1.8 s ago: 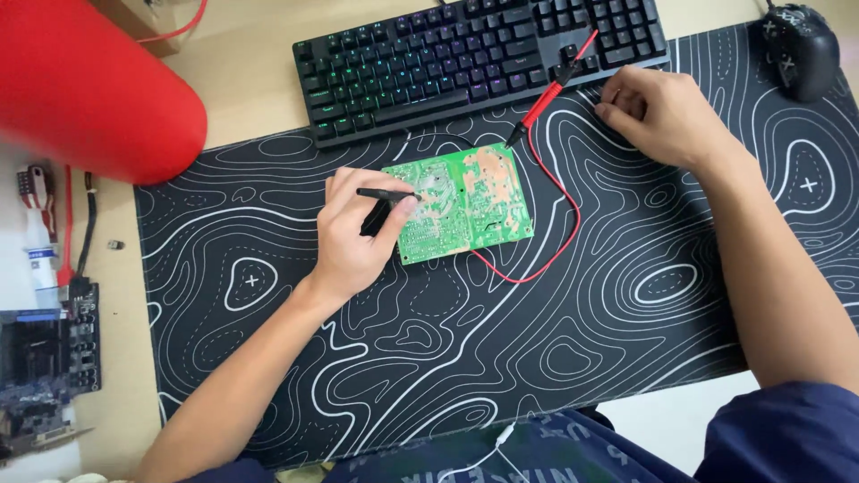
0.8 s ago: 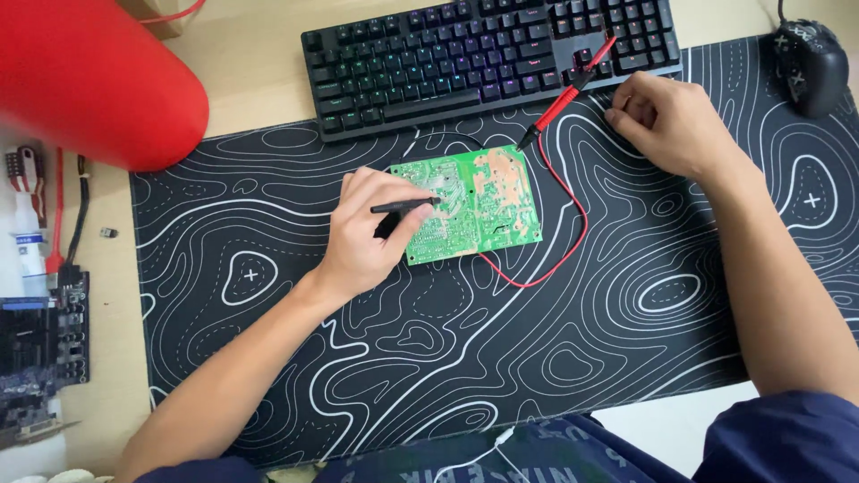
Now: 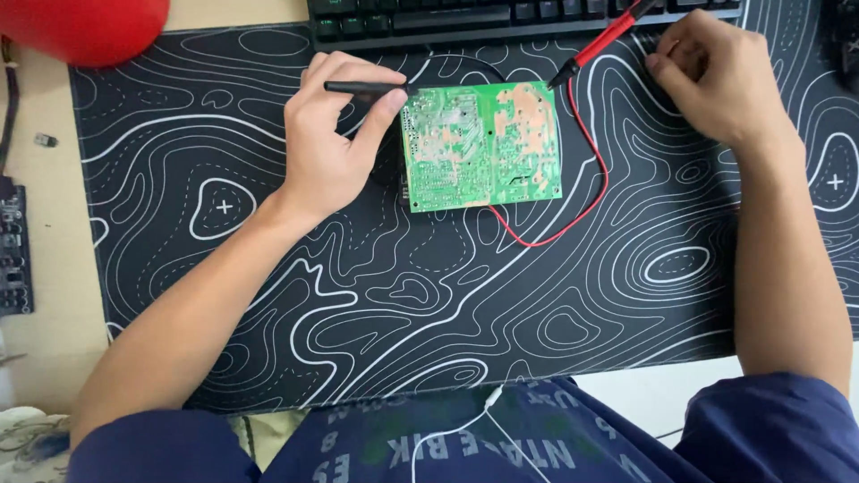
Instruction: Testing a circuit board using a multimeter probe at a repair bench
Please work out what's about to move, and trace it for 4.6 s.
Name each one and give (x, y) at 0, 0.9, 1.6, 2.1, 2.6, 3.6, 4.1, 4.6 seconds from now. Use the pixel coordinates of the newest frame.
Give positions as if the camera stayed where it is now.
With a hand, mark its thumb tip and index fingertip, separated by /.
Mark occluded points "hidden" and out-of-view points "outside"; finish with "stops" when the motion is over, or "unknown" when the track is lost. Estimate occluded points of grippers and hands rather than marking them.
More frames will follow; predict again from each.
black multimeter probe: (368, 89) (362, 85) (399, 74) (405, 73) (421, 80) (387, 72) (393, 79) (374, 47)
red multimeter probe: (604, 42) (604, 42) (604, 42) (604, 42) (604, 42) (604, 45) (617, 82) (618, 78)
left hand: (400, 91)/(400, 83) (392, 88)/(394, 88) (416, 92)/(411, 84) (418, 94)/(423, 92) (423, 97)/(429, 86) (406, 90)/(416, 82) (411, 93)/(423, 89) (395, 71)/(413, 75)
right hand: (656, 63)/(666, 59) (654, 63)/(662, 58) (650, 64)/(656, 59) (649, 61)/(657, 60) (648, 61)/(658, 60) (623, 74)/(611, 25) (585, 80)/(562, 91) (590, 87)/(566, 87)

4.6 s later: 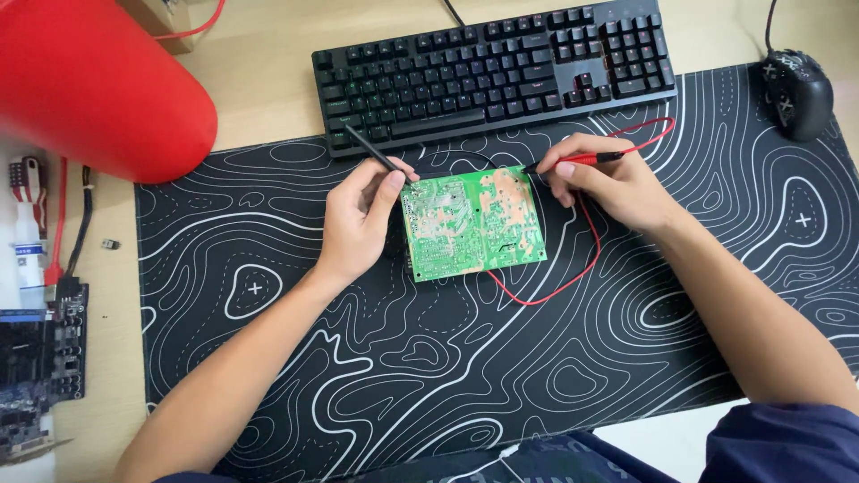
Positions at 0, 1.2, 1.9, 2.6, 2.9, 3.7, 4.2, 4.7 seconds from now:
green circuit board: (472, 223) (472, 223) (472, 223) (472, 223) (472, 223) (473, 214) (468, 206) (468, 206)
black multimeter probe: (378, 154) (398, 156) (408, 167) (505, 284) (525, 284) (569, 210) (540, 225) (591, 146)
left hand: (396, 170)/(411, 171) (412, 179)/(424, 177) (416, 187)/(425, 180) (503, 286)/(479, 279) (514, 297)/(492, 243) (437, 213)/(424, 190) (384, 241)/(391, 212) (382, 140)/(395, 146)
right hand: (558, 166)/(539, 168) (555, 174)/(533, 156) (595, 203)/(591, 217) (514, 302)/(529, 296) (531, 277)/(534, 280) (594, 216)/(578, 193) (551, 239)/(541, 220) (606, 167)/(588, 127)

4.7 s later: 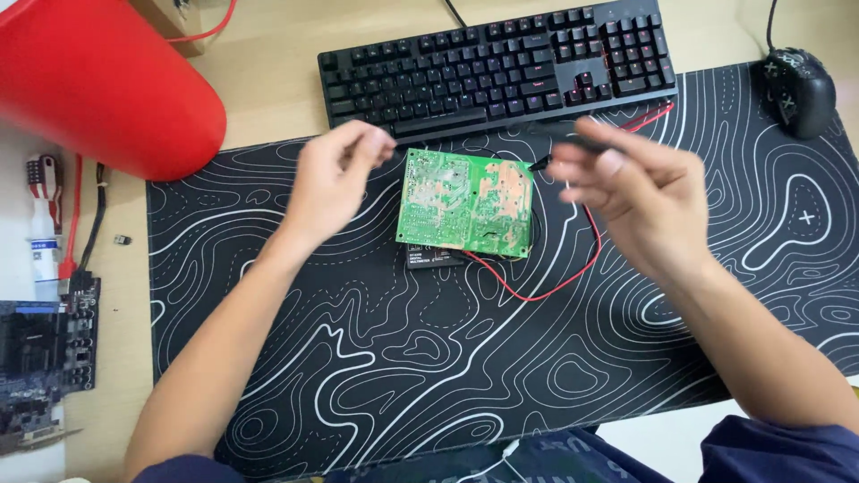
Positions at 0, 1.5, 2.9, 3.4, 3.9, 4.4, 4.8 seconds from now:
black multimeter probe: (585, 144) hidden (566, 191) (571, 200) (580, 205) (576, 203) (562, 200)
left hand: (381, 139)/(395, 145) (428, 274)/(408, 151) (443, 289)/(421, 161) (454, 277)/(412, 155) (455, 271)/(414, 158) (459, 279)/(413, 161) (461, 276)/(413, 160)

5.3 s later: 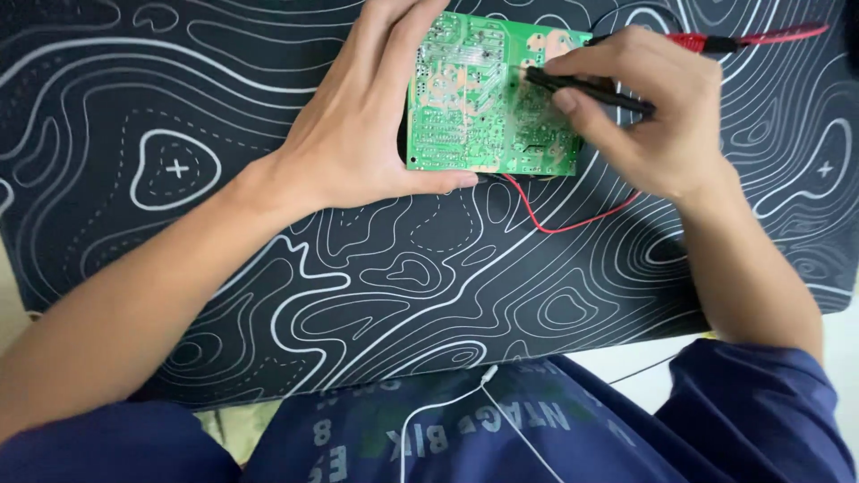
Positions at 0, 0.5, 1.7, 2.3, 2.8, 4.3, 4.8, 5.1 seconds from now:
black multimeter probe: (588, 90) (561, 98) (553, 103) (566, 110) (586, 135) (605, 143) stops
left hand: (482, 184)/outside (471, 187)/outside (469, 189)/outside (446, 191)/outside (436, 189)/outside (396, 37)/outside (405, 14)/outside outside/(435, 25)
right hand: (560, 86)/(557, 71) (536, 94)/(522, 77) (528, 99)/(518, 86) (543, 115)/(526, 80) (554, 128)/(536, 109) (576, 115)/(554, 128) stops

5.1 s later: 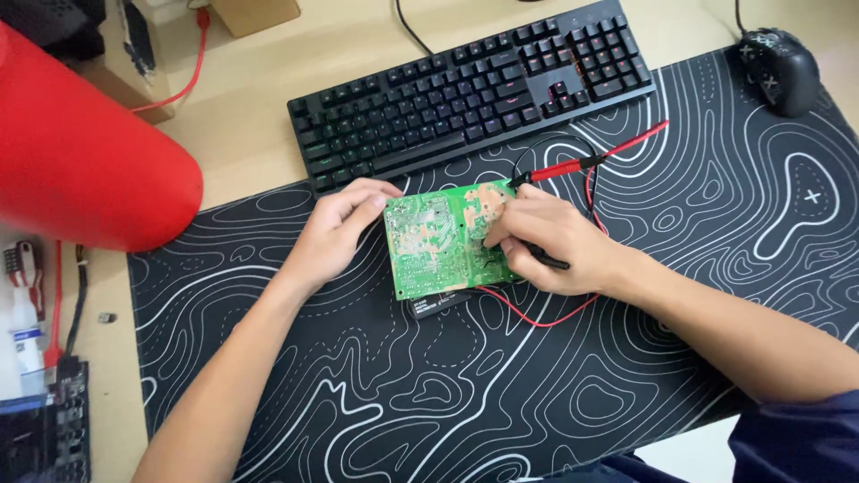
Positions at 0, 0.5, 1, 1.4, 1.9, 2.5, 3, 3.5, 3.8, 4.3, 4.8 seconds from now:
left hand: (382, 198)/(402, 209) (379, 200)/(402, 210) (379, 201)/(400, 214) (376, 201)/(399, 216) (376, 202)/(401, 215) (374, 204)/(397, 218) (373, 201)/(397, 214) (373, 203)/(396, 216) (374, 204)/(396, 215) (375, 199)/(395, 203) (378, 197)/(386, 220)
right hand: (499, 239)/(494, 251) (495, 240)/(491, 253) (513, 236)/(508, 255) (510, 236)/(503, 256) (511, 235)/(504, 256) (508, 239)/(498, 258) (499, 251)/(501, 270) (500, 240)/(493, 256) (499, 236)/(493, 251) (491, 238)/(491, 248) (509, 235)/(490, 244)

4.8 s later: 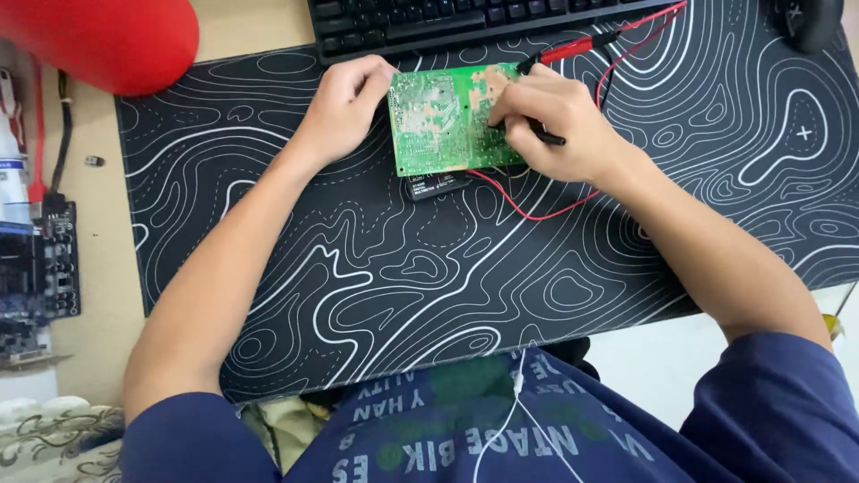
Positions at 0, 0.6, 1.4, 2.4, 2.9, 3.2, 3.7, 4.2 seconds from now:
black multimeter probe: (533, 129) (532, 132) (530, 145) (528, 147) (502, 164) (497, 167) (495, 164) (486, 146)
right hand: (519, 117)/(499, 126) (519, 122)/(500, 130) (501, 125)/(504, 144) (498, 124)/(483, 141) (474, 145)/(461, 156) (471, 150)/(458, 155) (467, 152)/(457, 157) (475, 155)/(448, 145)

